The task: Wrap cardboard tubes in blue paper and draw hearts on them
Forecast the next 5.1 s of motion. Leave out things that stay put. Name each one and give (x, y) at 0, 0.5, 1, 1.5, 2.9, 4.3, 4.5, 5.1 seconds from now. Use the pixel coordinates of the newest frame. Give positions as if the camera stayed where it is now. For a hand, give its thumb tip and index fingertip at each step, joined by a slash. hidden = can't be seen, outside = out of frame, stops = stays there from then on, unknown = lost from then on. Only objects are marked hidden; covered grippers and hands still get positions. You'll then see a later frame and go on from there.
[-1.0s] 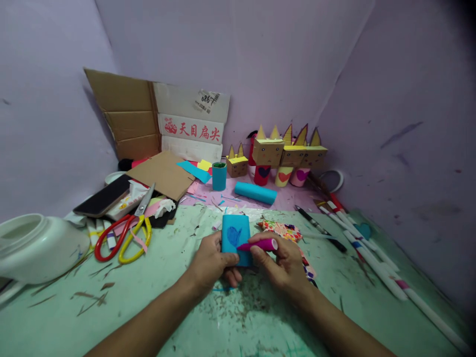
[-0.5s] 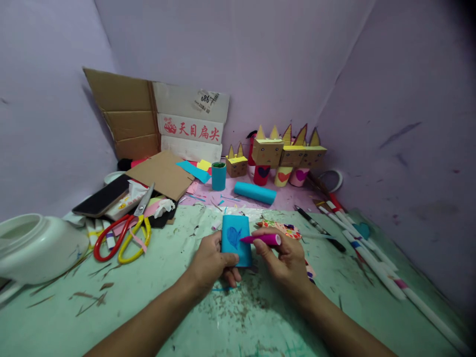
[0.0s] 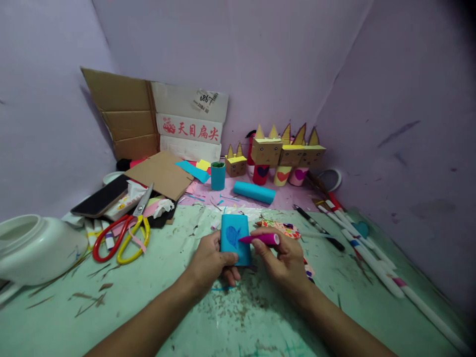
magenta marker: (260, 239) (259, 241) (258, 244) (262, 241) (260, 243) (266, 233) (267, 233) (264, 237)
right hand: (256, 240)/(251, 240) (255, 243)/(250, 242) (253, 245)/(248, 246) (256, 242)/(251, 242) (255, 242)/(250, 243) (260, 233)/(255, 231) (261, 232)/(256, 231) (257, 236)/(253, 235)

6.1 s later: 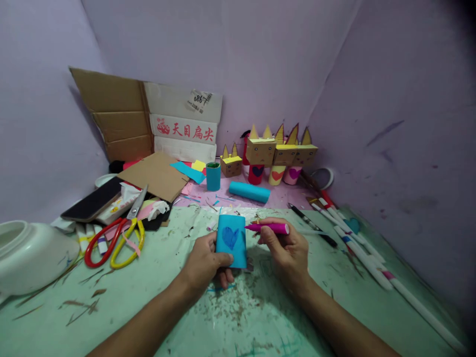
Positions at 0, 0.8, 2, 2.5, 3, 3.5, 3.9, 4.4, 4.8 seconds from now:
magenta marker: (269, 228) (256, 232) (268, 229) (265, 231) (263, 235) (258, 240) (258, 241) (267, 234) (266, 230)
left hand: (239, 258)/(234, 247) (248, 252)/(235, 246) (243, 254)/(235, 245) (242, 250)/(234, 241) (242, 250)/(233, 244) (242, 249)/(234, 245) (242, 252)/(234, 244) stops
right hand: (262, 226)/(259, 224) (238, 242)/(243, 224) (266, 226)/(262, 225) (259, 229)/(255, 225) (257, 235)/(248, 230) (252, 242)/(244, 240) (253, 240)/(245, 238) (258, 234)/(255, 232) (259, 231)/(255, 225)

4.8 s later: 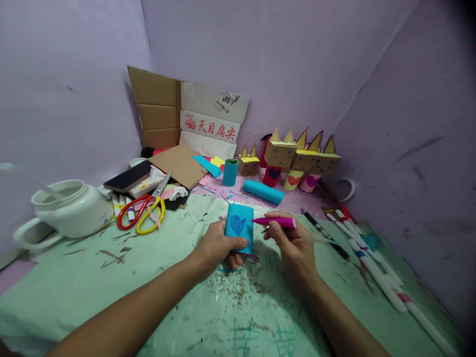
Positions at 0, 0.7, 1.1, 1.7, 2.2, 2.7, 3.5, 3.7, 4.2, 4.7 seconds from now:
right hand: (269, 222)/(266, 217) (263, 227)/(258, 221) (264, 226)/(259, 221) (261, 228)/(256, 226) (265, 224)/(261, 220) (268, 223)/(264, 220) stops

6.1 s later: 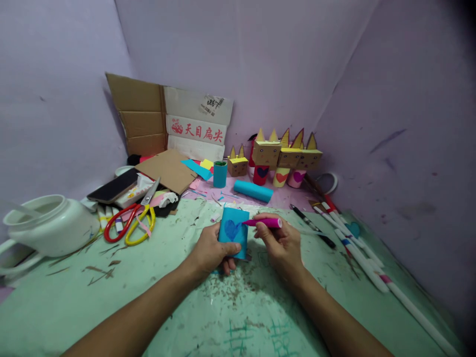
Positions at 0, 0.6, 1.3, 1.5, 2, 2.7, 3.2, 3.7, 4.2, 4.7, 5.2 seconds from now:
magenta marker: (263, 222) (264, 223) (261, 226) (262, 225) (262, 225) (261, 225) (255, 232) (261, 225) (257, 230) stops

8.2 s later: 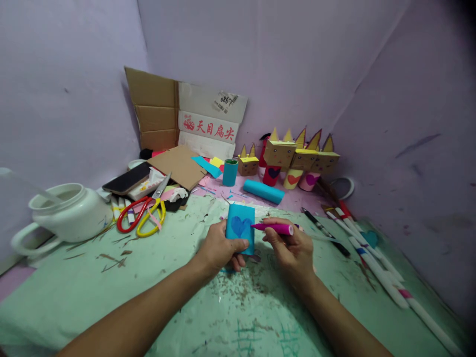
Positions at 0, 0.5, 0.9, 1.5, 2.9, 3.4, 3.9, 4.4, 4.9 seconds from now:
magenta marker: (273, 228) (270, 231) (274, 228) (274, 228) (271, 228) (265, 234) (265, 233) (266, 231) (273, 226)
right hand: (267, 230)/(263, 226) (264, 232)/(259, 230) (266, 228)/(263, 225) (266, 229)/(263, 226) (263, 231)/(258, 227) (260, 233)/(255, 231) (260, 234)/(254, 233) (260, 233)/(255, 231) (266, 226)/(261, 225)

